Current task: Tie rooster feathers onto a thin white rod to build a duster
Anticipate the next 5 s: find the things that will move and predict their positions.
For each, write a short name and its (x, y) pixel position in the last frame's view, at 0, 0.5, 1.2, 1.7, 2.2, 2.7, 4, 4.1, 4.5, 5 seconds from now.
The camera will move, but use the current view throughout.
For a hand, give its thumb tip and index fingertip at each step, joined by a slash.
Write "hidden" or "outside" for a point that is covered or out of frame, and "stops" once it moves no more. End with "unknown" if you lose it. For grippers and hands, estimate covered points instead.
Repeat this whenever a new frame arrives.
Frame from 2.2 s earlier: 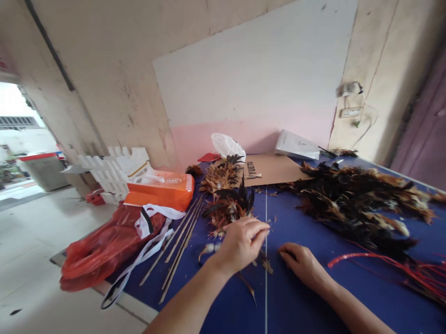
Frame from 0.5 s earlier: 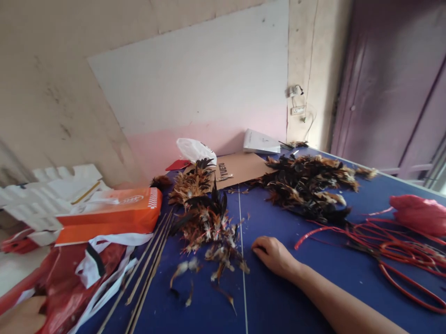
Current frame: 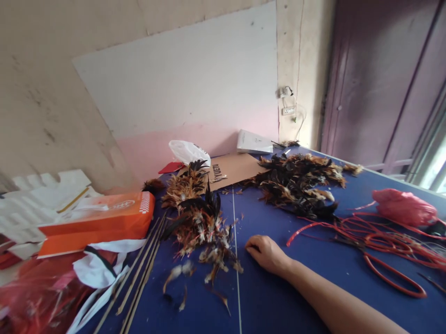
bundle of orange-brown rooster feathers: hidden (173, 226) (252, 218) (253, 223) (245, 223) (239, 224) (243, 221) (244, 221) (246, 222) (248, 222)
white cloth strip with black trim: hidden (180, 209) (256, 219) (255, 222) (251, 227) (247, 229) (251, 233) (251, 233) (252, 236) (253, 237)
right hand: (250, 248)/(246, 252) (247, 240)/(246, 246) (263, 220)/(258, 215) (261, 226)/(256, 219) (257, 227)/(255, 223) (257, 225)/(255, 229) (256, 226)/(254, 226) (256, 229)/(252, 227) (256, 232)/(251, 230) (259, 234)/(255, 232)

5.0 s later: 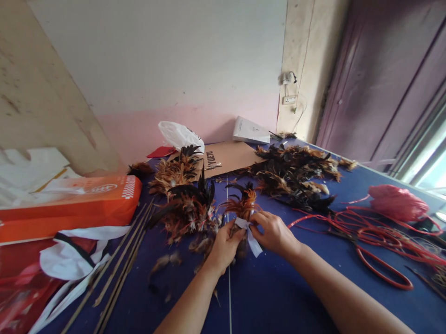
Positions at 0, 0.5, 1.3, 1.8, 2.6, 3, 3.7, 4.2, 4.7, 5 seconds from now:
white cloth strip with black trim: (248, 229) (247, 228) (243, 226) (242, 225) (248, 227) (246, 226) (240, 222) (245, 218) (246, 219) (241, 220)
right hand: (254, 225)/(250, 224) (254, 223)/(250, 225) (253, 224)/(249, 226) (254, 224)/(249, 225) (253, 221)/(253, 221) (254, 223)/(253, 225) (253, 223)/(248, 226) (256, 214)/(255, 217) (257, 216)/(256, 218) (254, 221)/(254, 225)

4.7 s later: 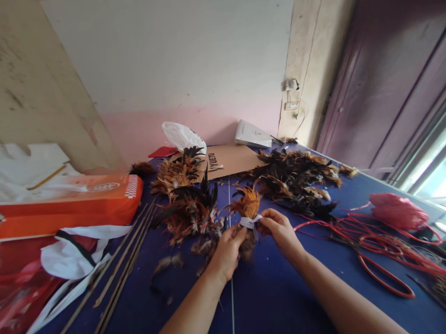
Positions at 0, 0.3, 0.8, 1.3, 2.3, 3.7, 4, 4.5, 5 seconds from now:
left hand: (248, 227)/(249, 224) (247, 228)/(246, 218) (248, 228)/(249, 222) (245, 227)/(244, 224) (247, 229)/(245, 220) (250, 233)/(244, 219) (246, 230)/(240, 218) (247, 227)/(246, 225) (236, 225)/(239, 231)
right hand: (261, 220)/(259, 222) (258, 225)/(258, 229) (265, 218)/(265, 223) (260, 220)/(263, 218) (259, 216)/(261, 234) (255, 226)/(254, 228) (251, 225)/(248, 224) (258, 224)/(257, 224) (261, 219)/(264, 216)

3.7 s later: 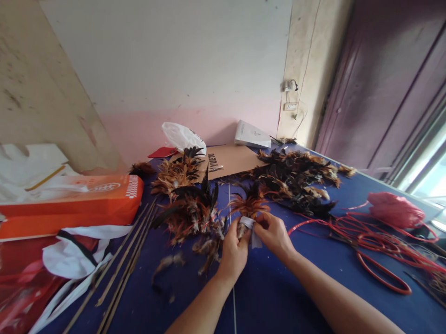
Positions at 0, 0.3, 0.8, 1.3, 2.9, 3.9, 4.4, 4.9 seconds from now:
bundle of orange-brown rooster feathers: (248, 212) (244, 211) (248, 214) (241, 215) (263, 203) (259, 203) (257, 209) (262, 215)
white cloth strip with black trim: (249, 226) (247, 226) (250, 222) (247, 215) (260, 230) (234, 203) (209, 203) (241, 220)
left hand: (251, 231)/(245, 218) (247, 229)/(241, 217) (248, 226)/(247, 224) (237, 224)/(240, 230) (261, 214)/(253, 202) (229, 175)/(235, 180) (214, 173)/(220, 179) (248, 192)/(247, 210)
right hand: (255, 224)/(255, 227) (252, 224)/(249, 223) (259, 223)/(258, 223) (261, 217)/(264, 215) (266, 217)/(268, 222) (268, 222)/(261, 215) (259, 222)/(259, 207) (275, 204)/(258, 207)

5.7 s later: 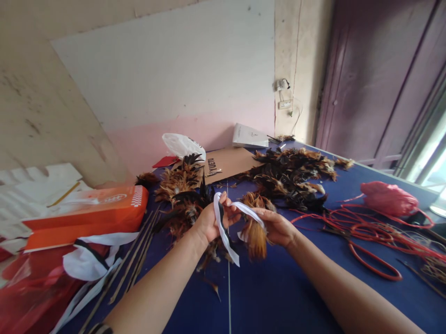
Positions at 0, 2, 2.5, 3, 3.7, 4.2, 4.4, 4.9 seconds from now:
bundle of orange-brown rooster feathers: (256, 223) (254, 210) (251, 210) (250, 207) (257, 210) stops
white cloth strip with black trim: (224, 212) (87, 228) (115, 262) stops
left hand: (227, 194)/(227, 206) (83, 201)/(81, 210) (211, 229)/(215, 226) (243, 218)/(248, 220) (244, 223)/(243, 229) (243, 224)/(243, 225) (238, 222)/(234, 221) (239, 222)/(238, 222)
right hand: (258, 214)/(251, 212) (264, 208)/(268, 206) (264, 205)/(266, 203) (252, 214)/(252, 212) (253, 234)/(250, 238) (254, 233)/(252, 236) (259, 218)/(257, 217) (250, 221)/(252, 233)

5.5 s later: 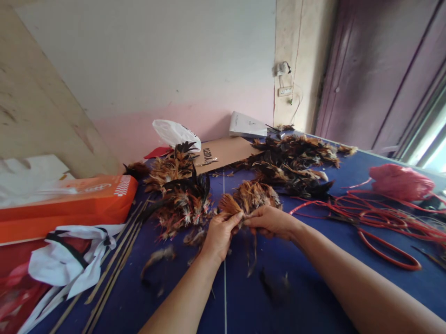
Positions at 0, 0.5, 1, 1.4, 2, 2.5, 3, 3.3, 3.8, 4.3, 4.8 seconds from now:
small tuft of orange feathers: (232, 207) (243, 200) (240, 199) (241, 200) (243, 204) (235, 204) (231, 202) (242, 205) (244, 202) (227, 202) (228, 203)
left hand: (242, 214)/(243, 217) (236, 209)/(233, 204) (243, 214)/(242, 211) (243, 214)/(243, 213) (248, 219)/(251, 217) (239, 213)/(241, 213) (235, 213)/(235, 212) (245, 217)/(246, 215) (248, 217)/(249, 217) (236, 211)/(237, 211) (237, 212)/(240, 210)
right hand: (243, 221)/(254, 231) (244, 213)/(252, 221) (242, 216)/(249, 225) (241, 218)/(249, 228) (245, 226)/(255, 236) (247, 218)/(250, 223) (250, 208)/(251, 214) (253, 216)/(257, 225) (248, 212)/(246, 213) (250, 202)/(249, 196) (241, 224)/(235, 204)

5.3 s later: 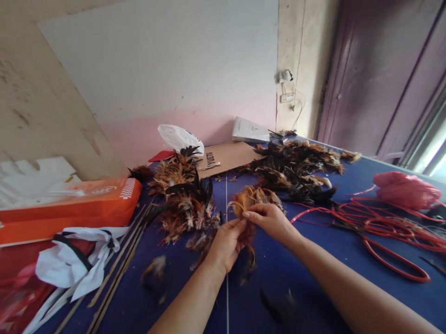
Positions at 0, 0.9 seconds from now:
small tuft of orange feathers: (241, 205) (225, 203)
left hand: (248, 220)/(249, 220) (236, 213)/(237, 214)
right hand: (245, 214)/(245, 217) (255, 272)/(249, 271)

